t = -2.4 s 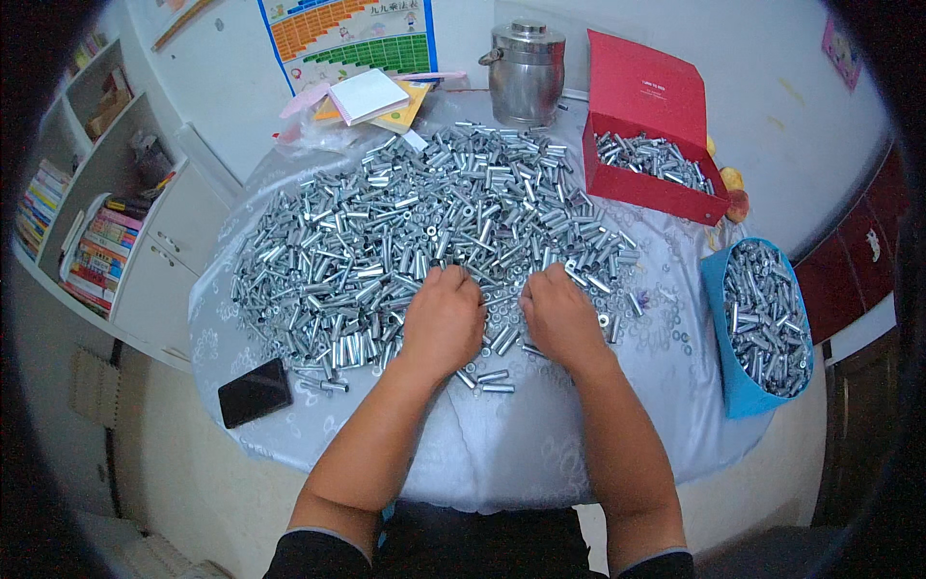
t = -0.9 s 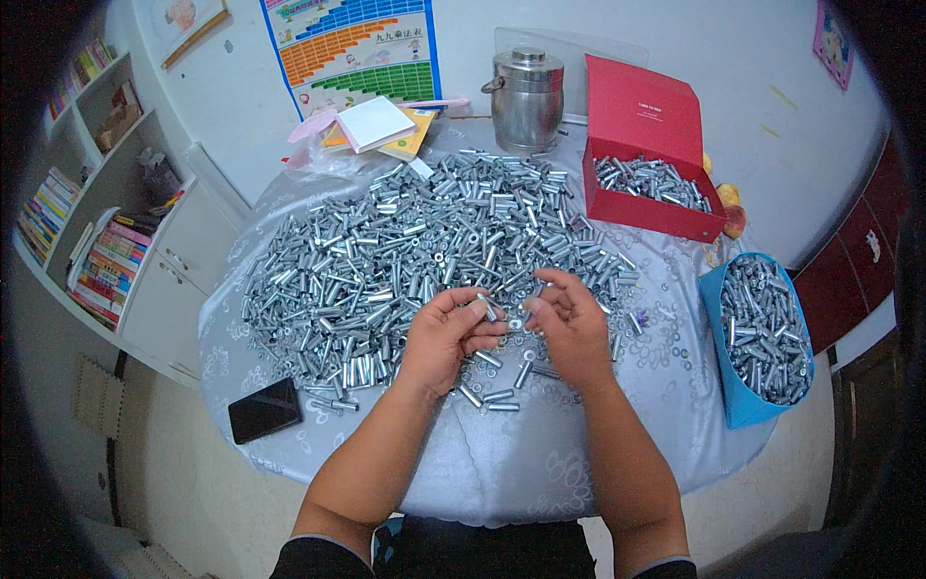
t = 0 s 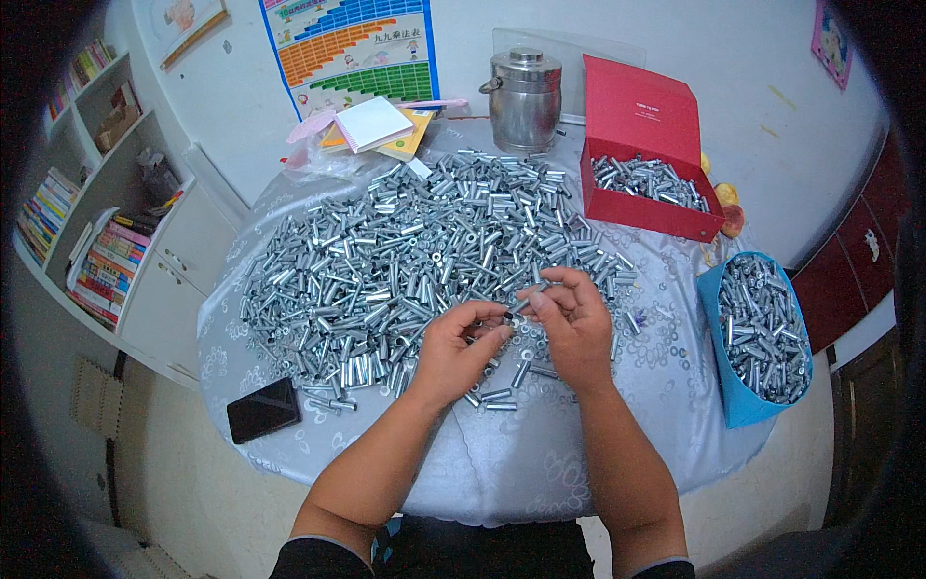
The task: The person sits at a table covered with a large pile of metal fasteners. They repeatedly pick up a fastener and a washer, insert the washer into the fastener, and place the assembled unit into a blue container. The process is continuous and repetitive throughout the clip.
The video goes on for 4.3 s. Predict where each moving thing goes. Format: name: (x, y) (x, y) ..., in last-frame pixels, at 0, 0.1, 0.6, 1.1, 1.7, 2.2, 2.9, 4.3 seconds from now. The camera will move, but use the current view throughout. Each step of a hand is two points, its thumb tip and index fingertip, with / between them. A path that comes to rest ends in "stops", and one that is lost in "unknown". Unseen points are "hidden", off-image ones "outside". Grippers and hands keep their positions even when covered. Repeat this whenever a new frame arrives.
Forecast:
silver metal anchor sleeve: (492, 326) (492, 326) (493, 308) (495, 306) (489, 303) (492, 304) (494, 316) (509, 318)
silver metal bolt: (527, 298) (526, 300) (533, 296) (530, 298) (508, 303) (506, 309) hidden hidden
left hand: (507, 334)/(504, 312) (507, 334)/(504, 312) (483, 306)/(483, 295) (482, 308)/(484, 302) (477, 308)/(478, 293) (467, 297)/(484, 289) (487, 305)/(499, 302) (505, 335)/(508, 310)
right hand: (537, 297)/(544, 277) (535, 299)/(542, 278) (542, 294)/(551, 277) (540, 295)/(549, 282) (523, 310)/(519, 298) (516, 316)/(514, 306) (549, 321)/(553, 314) (539, 299)/(538, 297)

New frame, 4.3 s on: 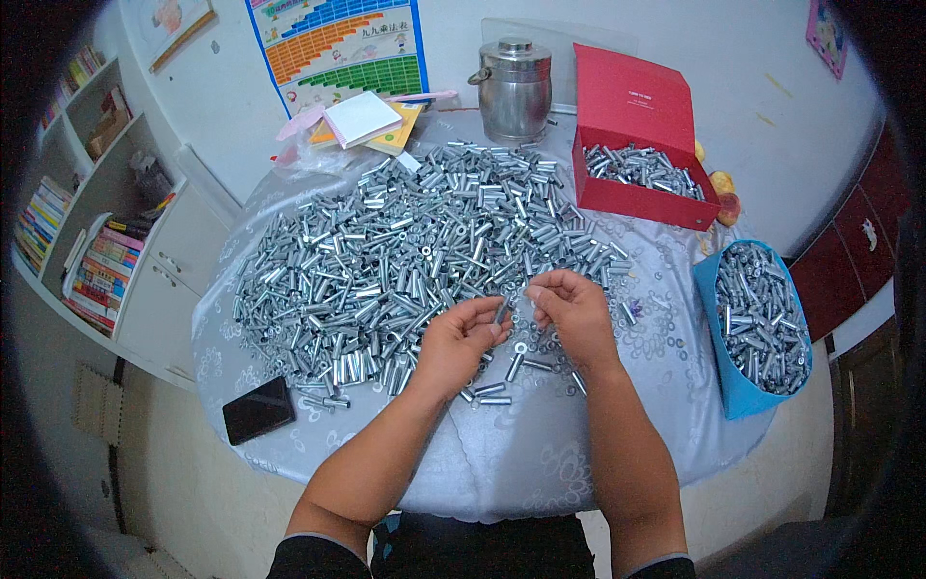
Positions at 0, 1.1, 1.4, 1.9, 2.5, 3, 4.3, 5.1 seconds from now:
small flat metal washer: (528, 289) (510, 304) hidden hidden hidden hidden hidden hidden
right hand: (532, 291)/(531, 289) (521, 308)/(515, 300) (539, 296)/(539, 288) (528, 304)/(532, 302) (535, 291)/(529, 301) (523, 298)/(521, 302) (539, 291)/(540, 295) (535, 297)/(529, 301)

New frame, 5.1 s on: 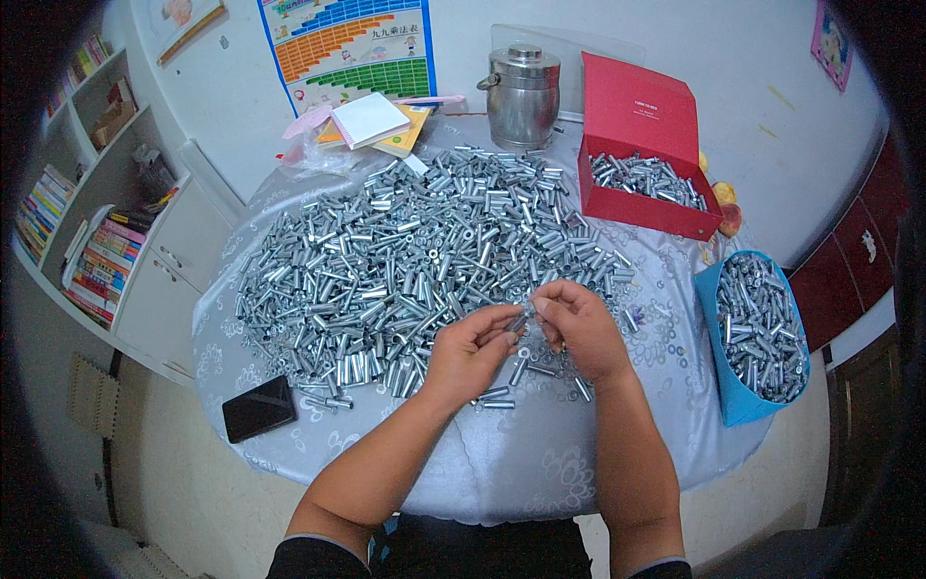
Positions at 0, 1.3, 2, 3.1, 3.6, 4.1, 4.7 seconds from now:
small metal hex nut: (531, 301) (527, 307) (533, 304) (549, 328) (540, 312) (538, 312) (537, 319)
left hand: (513, 338)/(518, 311) (507, 328)/(508, 309) (495, 316)/(497, 308) (509, 323)/(509, 313) (503, 319)/(502, 309) stops
right hand: (540, 303)/(533, 306) (533, 307)/(530, 309) (536, 301)/(535, 312) (551, 309)/(544, 312) (547, 316)/(541, 317) (545, 311)/(539, 316) (532, 331)/(528, 314)

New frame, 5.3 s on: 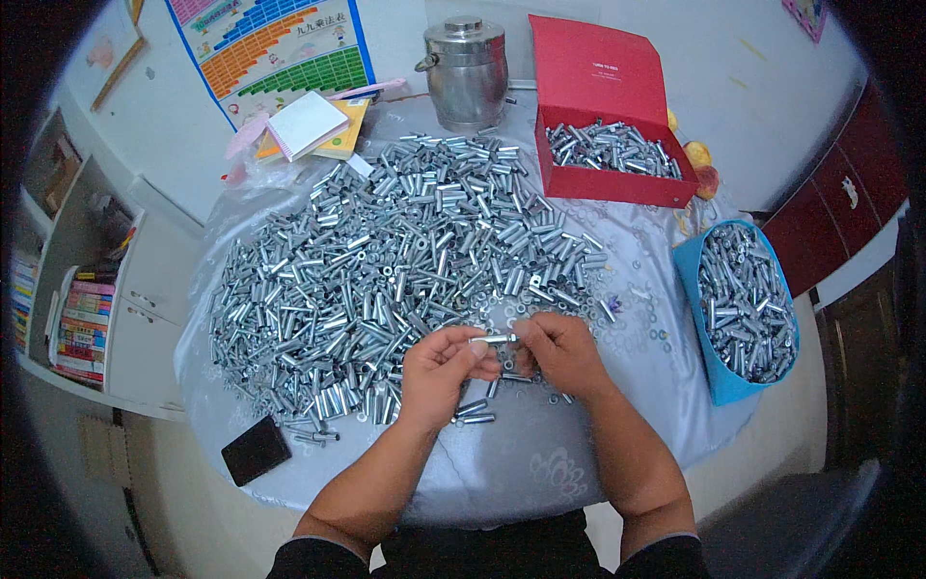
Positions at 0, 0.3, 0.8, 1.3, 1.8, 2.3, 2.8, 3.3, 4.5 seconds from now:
silver metal anchor sleeve: (492, 339) (485, 334) (486, 335) (490, 340) (497, 327) (683, 301) hidden hidden hidden
small metal hex nut: (512, 337) (505, 333) (506, 333) (508, 338) (512, 329) (678, 321) hidden hidden hidden
silver metal bolt: hidden hidden hidden hidden hidden hidden hidden (559, 293) (535, 302)
left hand: (477, 343)/(482, 334) (472, 340)/(476, 328) (474, 343)/(477, 329) (479, 350)/(485, 336) (474, 342)/(474, 321) (517, 355)/(527, 346) (523, 336)/(526, 323) (462, 320)/(460, 308) (483, 296)/(480, 286)
right hand: (512, 343)/(513, 342) (516, 341)/(512, 337) (512, 338)/(509, 335) (514, 334)/(508, 335) (521, 329)/(515, 333) (688, 321)/(677, 314) (622, 288)/(615, 284) (555, 301)/(559, 286) (527, 312)/(533, 295)

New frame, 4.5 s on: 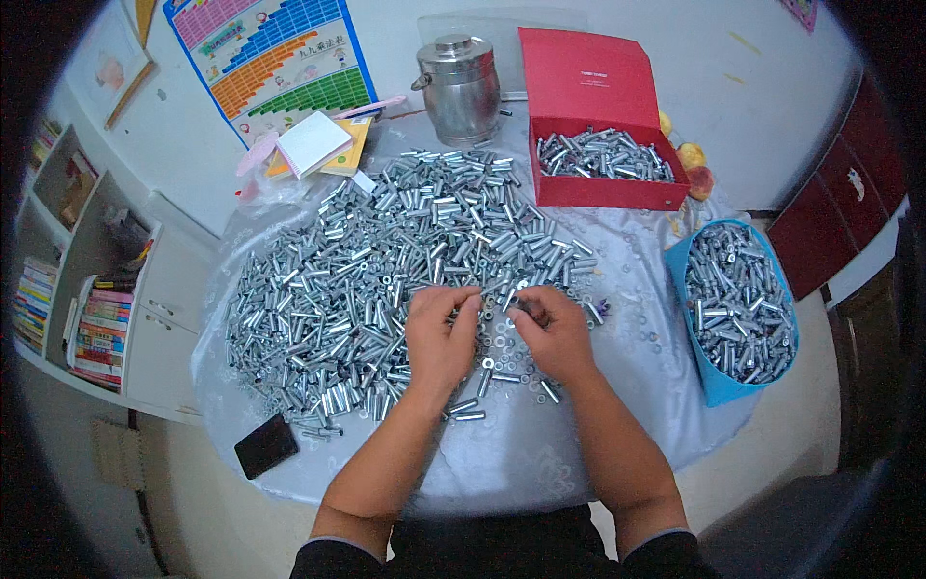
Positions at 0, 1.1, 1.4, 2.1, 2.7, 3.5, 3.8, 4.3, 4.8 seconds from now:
silver metal anchor sleeve: hidden (488, 323) (484, 319) (485, 319) (490, 321) (486, 316) (462, 309) (479, 316) (494, 328)
silver metal bolt: (524, 307) (515, 336) (524, 313) (529, 307) (525, 309) (503, 319) hidden hidden hidden
left hand: (472, 302)/(471, 293) (486, 324)/(494, 315) (469, 317)/(485, 311) (477, 321)/(485, 305) (481, 324)/(489, 312) (462, 312)/(488, 304) (443, 304)/(461, 293) (480, 321)/(483, 307) (495, 335)/(496, 316)
right hand: (516, 316)/(523, 300) (500, 333)/(500, 312) (536, 304)/(537, 285) (541, 298)/(548, 282) (536, 305)/(543, 294) (512, 325)/(507, 310) (513, 327)/(515, 319) (510, 320)/(514, 313) (509, 317)/(507, 317)

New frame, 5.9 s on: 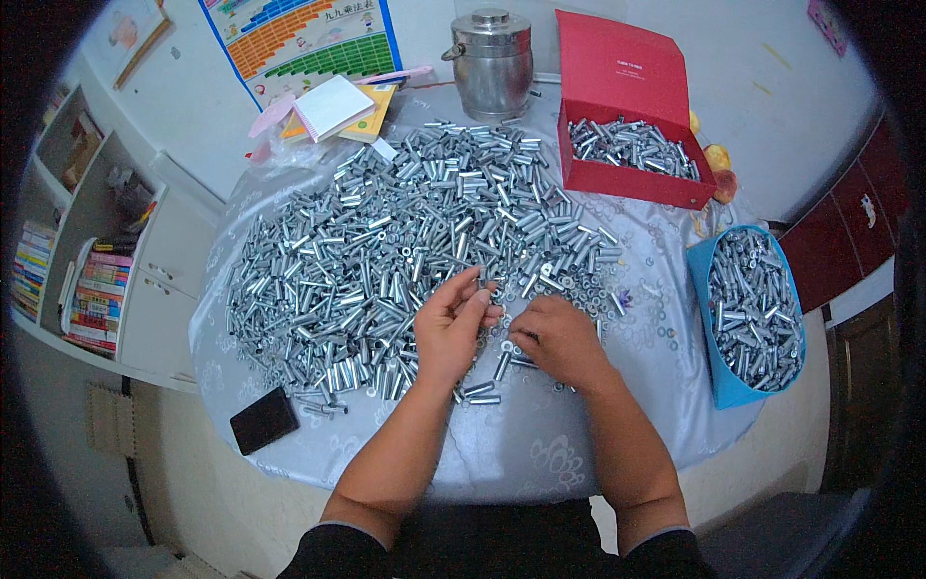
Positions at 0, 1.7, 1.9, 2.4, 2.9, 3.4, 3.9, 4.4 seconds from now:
silver metal anchor sleeve: (482, 288) (473, 284) (473, 284) (477, 281) (490, 287) (515, 302) stops
left hand: (485, 295)/(480, 269) (476, 291)/(468, 267) (476, 292)/(470, 268) (479, 292)/(473, 270) (492, 301)/(489, 277) (505, 315)/(513, 292) stops
right hand: (520, 340)/(521, 331) (526, 301)/(525, 294) (525, 298)/(529, 300) (525, 296)/(526, 285) (535, 289)/(531, 287) (540, 291)/(529, 295) (540, 293)/(534, 302) (548, 289)/(541, 293)

